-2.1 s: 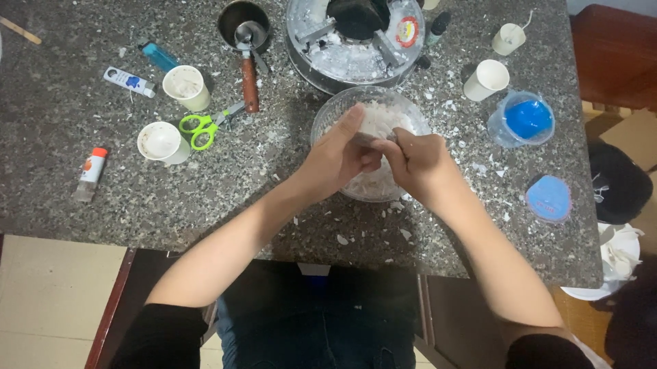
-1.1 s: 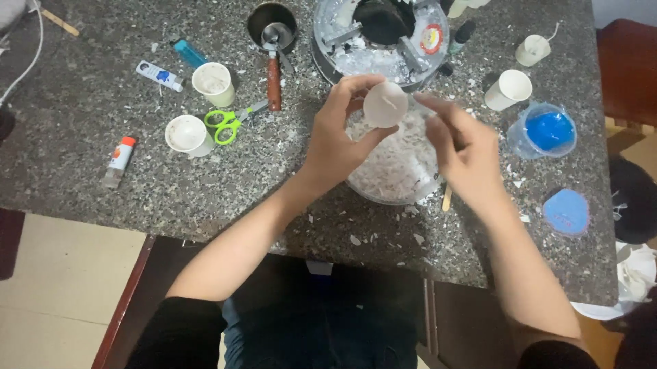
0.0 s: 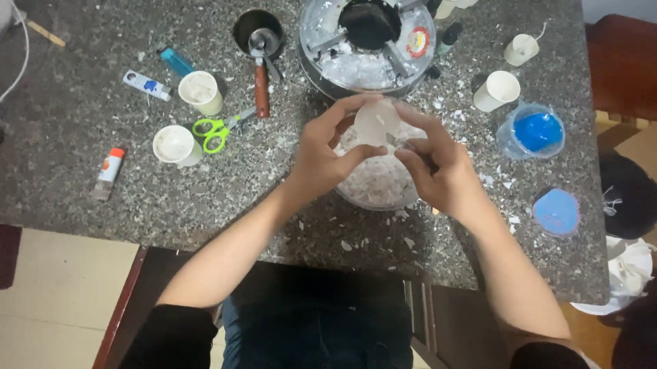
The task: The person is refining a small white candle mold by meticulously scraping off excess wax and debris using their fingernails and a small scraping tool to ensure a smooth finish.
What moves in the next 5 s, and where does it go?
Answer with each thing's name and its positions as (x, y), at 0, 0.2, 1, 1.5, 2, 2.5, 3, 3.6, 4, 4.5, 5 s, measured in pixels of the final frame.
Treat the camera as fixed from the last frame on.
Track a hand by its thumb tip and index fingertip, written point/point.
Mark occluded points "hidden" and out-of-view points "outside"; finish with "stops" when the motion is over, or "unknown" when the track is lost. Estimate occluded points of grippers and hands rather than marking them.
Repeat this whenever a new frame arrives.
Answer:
small white wax candle: (377, 122) (378, 125) (384, 135) (386, 137) (385, 137) (382, 134) (380, 133) (377, 128) (374, 124) (385, 140) (385, 142)
small metal scraping blade: (394, 142) (395, 142) (409, 136) (413, 135) (411, 135) (406, 137) (397, 145) (397, 134) (412, 127) (413, 136) (411, 143)
left hand: (391, 151)/(380, 98) (391, 152)/(380, 101) (393, 163)/(392, 111) (392, 165)/(392, 113) (391, 165)/(391, 115) (390, 163)/(390, 108) (387, 160)/(385, 108) (380, 154)/(384, 106) (377, 146)/(383, 103) (387, 165)/(393, 116) (387, 166)/(392, 120)
right hand: (403, 152)/(399, 111) (406, 153)/(401, 123) (417, 147)/(411, 126) (420, 145)/(410, 124) (415, 149)/(408, 128) (412, 151)/(405, 127) (406, 154)/(401, 129) (404, 146)/(399, 126) (420, 141)/(410, 125) (408, 150)/(407, 163) (390, 157)/(412, 166)

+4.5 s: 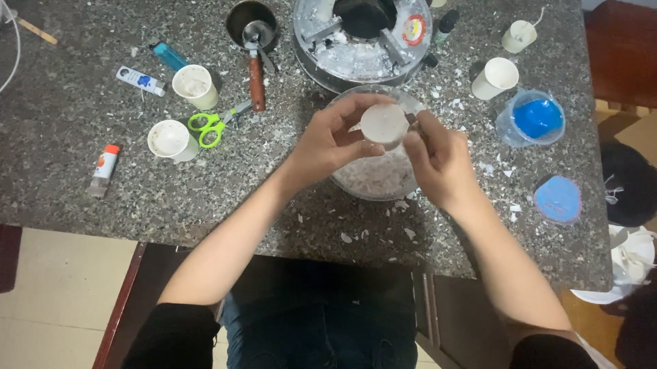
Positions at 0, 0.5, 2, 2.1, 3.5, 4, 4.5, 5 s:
small white wax candle: (384, 125) (385, 127) (362, 98) (359, 92) (359, 112) (371, 119) (376, 120) (377, 123)
small metal scraping blade: (413, 123) (411, 130) (410, 117) (409, 118) (387, 137) (381, 147) stops
left hand: (387, 151)/(392, 101) (387, 152)/(391, 105) (342, 95)/(376, 71) (340, 90)/(372, 75) (322, 89)/(375, 88) (335, 102)/(381, 92) (354, 124)/(370, 97) (360, 131)/(374, 99)
right hand: (408, 136)/(407, 151) (390, 145)/(412, 155) (417, 118)/(401, 119) (412, 124)/(402, 113) (394, 142)/(397, 101) (387, 152)/(392, 107) (385, 157)/(395, 92) (390, 156)/(393, 99)

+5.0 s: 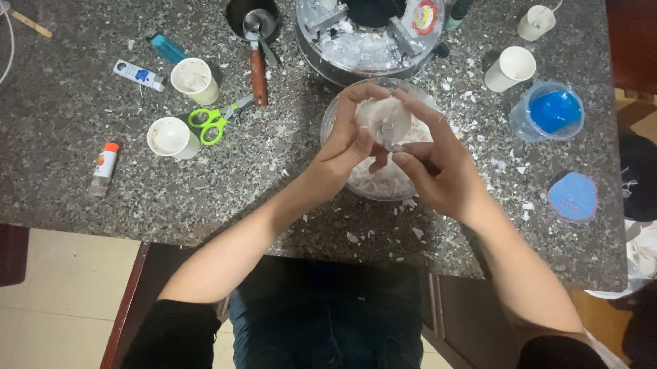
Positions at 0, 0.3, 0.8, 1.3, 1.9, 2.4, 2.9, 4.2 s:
small metal scraping blade: (390, 147) (391, 145) (395, 133) (391, 141) (392, 140) (388, 144) (399, 137) (397, 140)
left hand: (367, 129)/(381, 94) (363, 124)/(387, 93) (356, 105)/(391, 104) (356, 106)/(392, 91) (360, 109)/(398, 110) (353, 102)/(392, 96) (359, 110)/(399, 108) (358, 111)/(397, 107)
right hand: (398, 155)/(401, 94) (402, 155)/(401, 103) (406, 146)/(401, 119) (400, 148)/(395, 98) (401, 154)/(397, 125) (396, 152)/(395, 100) (410, 147)/(402, 120) (405, 151)/(400, 117)

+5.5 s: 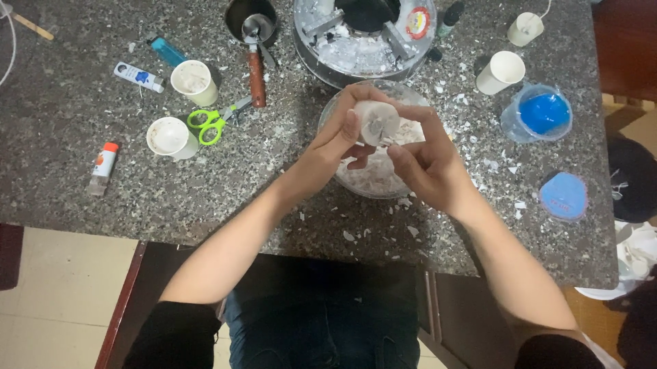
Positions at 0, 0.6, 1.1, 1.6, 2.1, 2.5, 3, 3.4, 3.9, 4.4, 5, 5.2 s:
small white wax candle: (377, 122) (375, 119) (377, 120) (377, 124) (372, 128) (368, 110) (373, 114) (376, 121) (377, 125) (379, 128) (373, 121) (372, 113)
small metal scraping blade: (387, 142) (382, 147) (382, 149) (385, 147) (401, 133) (405, 128) (388, 142) (381, 150) (381, 150) (385, 146) (387, 144) (393, 138)
left hand: (348, 108)/(386, 100) (353, 110)/(388, 96) (351, 114)/(387, 96) (349, 111)/(387, 102) (346, 105)/(387, 113) (336, 97)/(379, 85) (349, 108)/(381, 94) (353, 111)/(386, 101) (356, 112)/(390, 101) (355, 112)/(391, 110) (349, 104)/(386, 106) (358, 109)/(377, 91)
right hand: (395, 150)/(392, 112) (388, 155)/(386, 105) (388, 159)/(387, 104) (395, 156)/(389, 114) (409, 143)/(395, 124) (403, 138)/(396, 105) (397, 149)/(398, 94) (388, 159)/(391, 98) (392, 158)/(391, 104) (395, 153)/(392, 108) (389, 146)/(379, 122) (399, 145)/(392, 99)

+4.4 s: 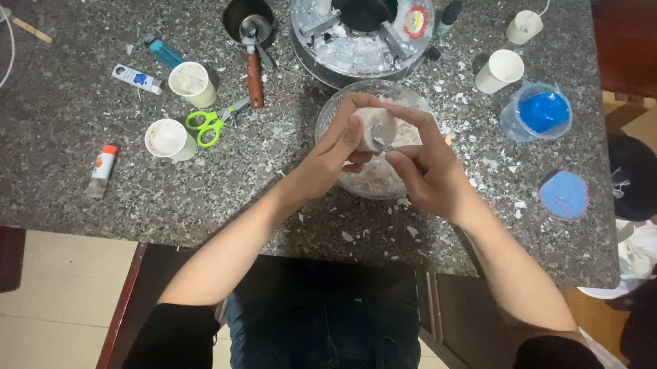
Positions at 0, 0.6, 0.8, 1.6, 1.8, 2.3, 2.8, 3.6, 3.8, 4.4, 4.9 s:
small white wax candle: (376, 129) (371, 122) (369, 115) (375, 125) (376, 125) (375, 125) (375, 127) (362, 116) (361, 115) (370, 122) (370, 124)
left hand: (352, 114)/(388, 111) (345, 105)/(383, 107) (355, 111)/(374, 92) (363, 126)/(390, 103) (360, 125)/(386, 101) (360, 127)/(386, 105) (360, 125)/(387, 106) (333, 110)/(369, 97) (332, 110)/(371, 98) (346, 118)/(378, 97) (347, 113)/(384, 102)
right hand: (393, 154)/(389, 109) (387, 147)/(376, 123) (397, 146)/(389, 100) (391, 155)/(390, 101) (386, 162)/(387, 103) (388, 161)/(389, 101) (393, 151)/(390, 104) (396, 153)/(382, 124) (396, 148)/(379, 132) (390, 151)/(386, 107) (395, 149)/(393, 122)

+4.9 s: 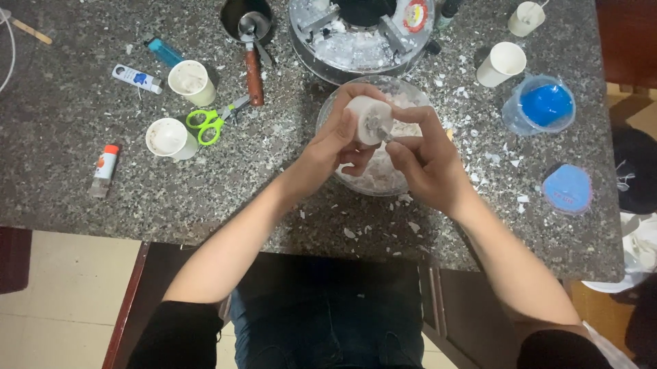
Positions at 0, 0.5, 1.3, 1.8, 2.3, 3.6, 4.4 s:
small white wax candle: (370, 120) (360, 107) (363, 133) (377, 117) (385, 130) stops
small metal scraping blade: (386, 136) (397, 123) (386, 130) (398, 118) (412, 122) (411, 123) (407, 140)
left hand: (347, 109)/(384, 98) (329, 92)/(371, 90) (342, 97)/(388, 116) (359, 115)/(383, 90) (380, 141)/(385, 111) (381, 146)/(388, 118) (380, 144)/(390, 117)
right hand: (395, 145)/(393, 118) (392, 140)/(401, 124) (394, 133)/(389, 146) (408, 131)/(395, 142) (379, 153)/(408, 151) (381, 155)/(411, 149) (380, 152)/(407, 161)

